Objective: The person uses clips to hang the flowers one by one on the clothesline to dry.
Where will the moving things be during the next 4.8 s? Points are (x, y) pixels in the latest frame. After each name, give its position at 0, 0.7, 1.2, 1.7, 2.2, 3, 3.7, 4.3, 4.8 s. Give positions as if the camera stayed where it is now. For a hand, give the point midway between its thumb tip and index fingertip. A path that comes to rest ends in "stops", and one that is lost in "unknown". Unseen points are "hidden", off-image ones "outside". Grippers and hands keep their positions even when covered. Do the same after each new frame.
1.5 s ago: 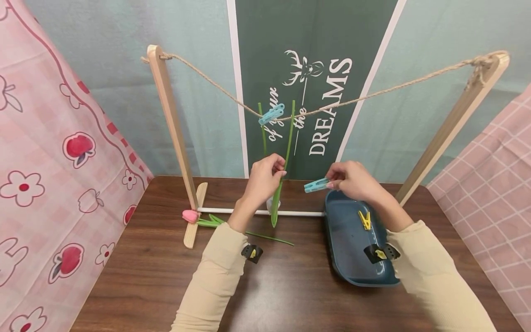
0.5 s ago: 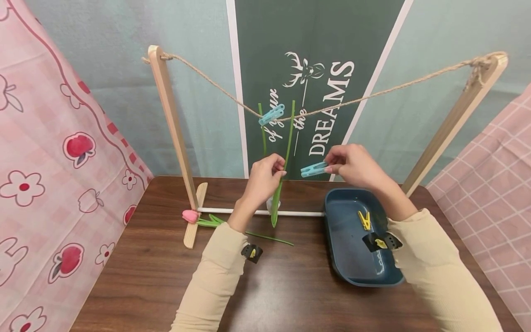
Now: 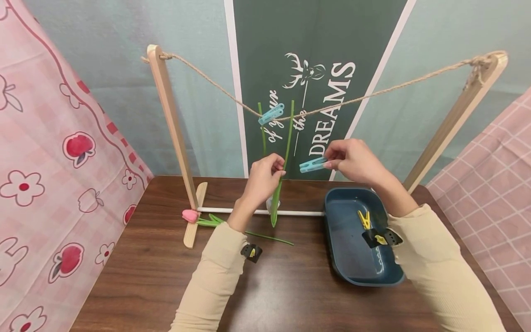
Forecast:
light blue clothespin: (313, 165) (313, 156) (311, 155) (308, 147) (306, 135) (306, 121) (307, 117) (305, 120) (306, 123)
right hand: (333, 163) (332, 153) (332, 151) (328, 142) (327, 131) (330, 115) stops

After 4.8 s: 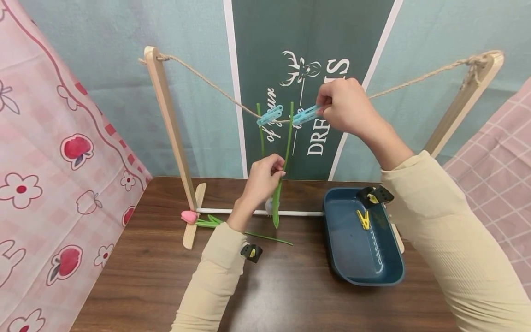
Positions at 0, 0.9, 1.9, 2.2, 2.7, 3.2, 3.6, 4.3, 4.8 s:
right hand: (329, 106) (327, 108) (323, 111) (323, 111) (324, 110) (321, 111) (320, 110) (320, 112) (324, 120)

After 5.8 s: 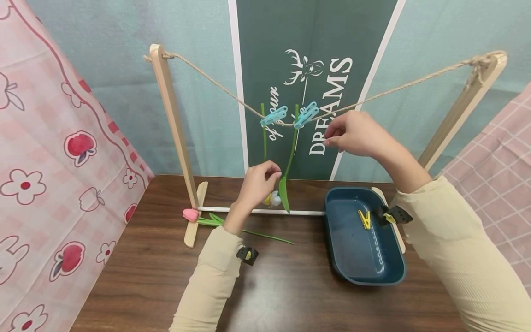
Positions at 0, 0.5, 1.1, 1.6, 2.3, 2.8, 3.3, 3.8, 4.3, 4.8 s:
left hand: (285, 174) (282, 175) (278, 179) (275, 181) (269, 184) (264, 188) (259, 194) (257, 198) (255, 202) (253, 206)
right hand: (333, 141) (337, 151) (346, 161) (352, 167) (359, 174) (363, 182) (367, 195) (371, 205) (372, 214) (369, 219)

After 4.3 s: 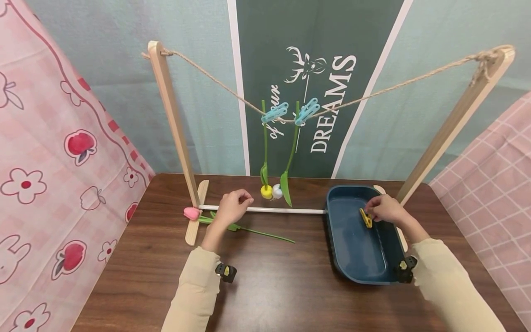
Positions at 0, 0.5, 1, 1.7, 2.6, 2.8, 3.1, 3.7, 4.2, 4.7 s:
yellow clothespin: (367, 219) (366, 221) (366, 221) (365, 222) (363, 223) (362, 221) (362, 218) (356, 212) (344, 211) (328, 210)
left hand: (256, 202) (255, 205) (255, 207) (255, 207) (254, 208) (255, 209) (256, 209) (261, 210) (266, 212) (273, 212)
right hand: (374, 213) (371, 218) (370, 220) (368, 221) (370, 218) (370, 216) (370, 212) (365, 204) (354, 203) (339, 202)

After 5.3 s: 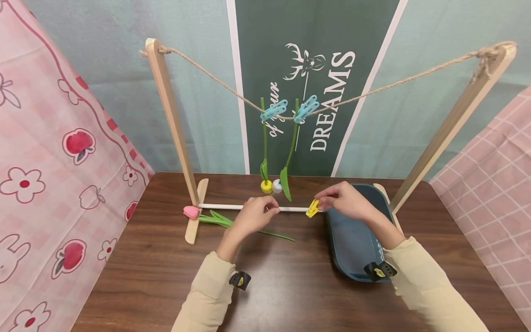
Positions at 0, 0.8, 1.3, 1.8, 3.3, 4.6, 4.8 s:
yellow clothespin: (313, 208) (302, 209) (300, 209) (299, 209) stops
left hand: (284, 212) (300, 217) (300, 217) (296, 215) (294, 216) stops
right hand: (325, 203) (313, 204) (312, 206) (313, 205) (310, 209) stops

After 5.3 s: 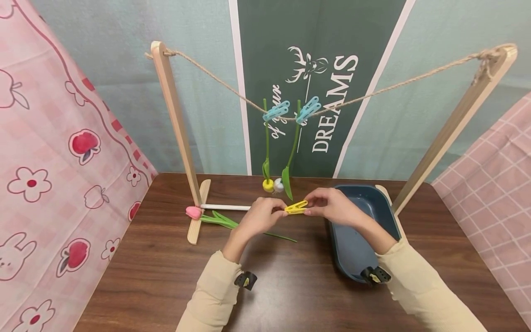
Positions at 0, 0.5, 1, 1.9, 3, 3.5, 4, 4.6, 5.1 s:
yellow clothespin: (296, 208) (297, 208) (297, 207) (303, 206) (307, 207) (309, 209) (312, 210) stops
left hand: (293, 215) (294, 214) (294, 214) (282, 210) (263, 218) (261, 223) (260, 226) (258, 230) (257, 231)
right hand: (311, 211) (312, 210) (313, 208) (319, 207) (324, 207) (326, 209) (329, 210) stops

